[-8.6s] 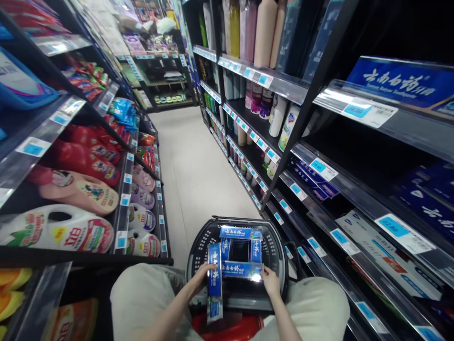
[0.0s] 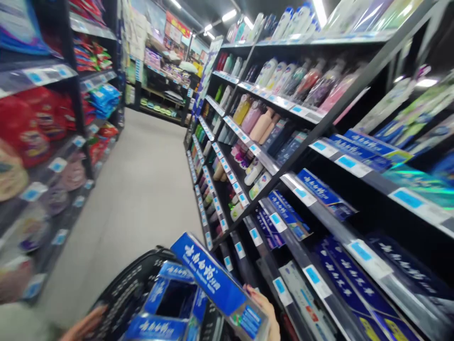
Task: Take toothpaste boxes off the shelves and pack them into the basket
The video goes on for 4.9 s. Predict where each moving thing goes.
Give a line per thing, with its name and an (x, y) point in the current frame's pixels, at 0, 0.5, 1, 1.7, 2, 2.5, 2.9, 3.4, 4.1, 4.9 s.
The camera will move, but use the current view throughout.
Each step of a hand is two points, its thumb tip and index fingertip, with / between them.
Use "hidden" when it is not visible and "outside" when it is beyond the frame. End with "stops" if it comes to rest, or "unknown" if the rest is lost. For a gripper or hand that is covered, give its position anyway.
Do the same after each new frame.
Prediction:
blue toothpaste box: (198, 311) (198, 311) (198, 311) (198, 311) (198, 311) (198, 311) (198, 311) (212, 300) (206, 296) (202, 304)
blue toothpaste box: (216, 284) (202, 338) outside outside outside (164, 287) stops
right hand: (248, 317)/(252, 295) (243, 334)/(231, 302) unknown

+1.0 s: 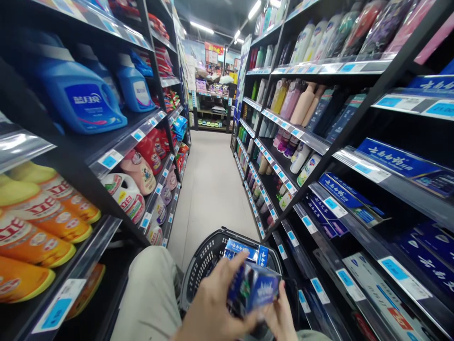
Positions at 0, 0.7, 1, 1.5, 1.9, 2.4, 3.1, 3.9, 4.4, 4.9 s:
blue toothpaste box: (262, 258) (262, 258) (262, 258) (262, 258) (262, 258) (268, 271) (263, 270) (260, 276) stops
blue toothpaste box: (253, 289) (240, 298) (231, 293) (229, 255) stops
dark purple toothpaste box: hidden hidden hidden hidden (437, 247) (437, 247) (437, 247) (437, 247) outside (425, 336)
left hand: (253, 302)/(245, 259) (215, 336)/(227, 295) (220, 315)/(221, 298) (230, 270)/(222, 262) (230, 273)/(220, 266) stops

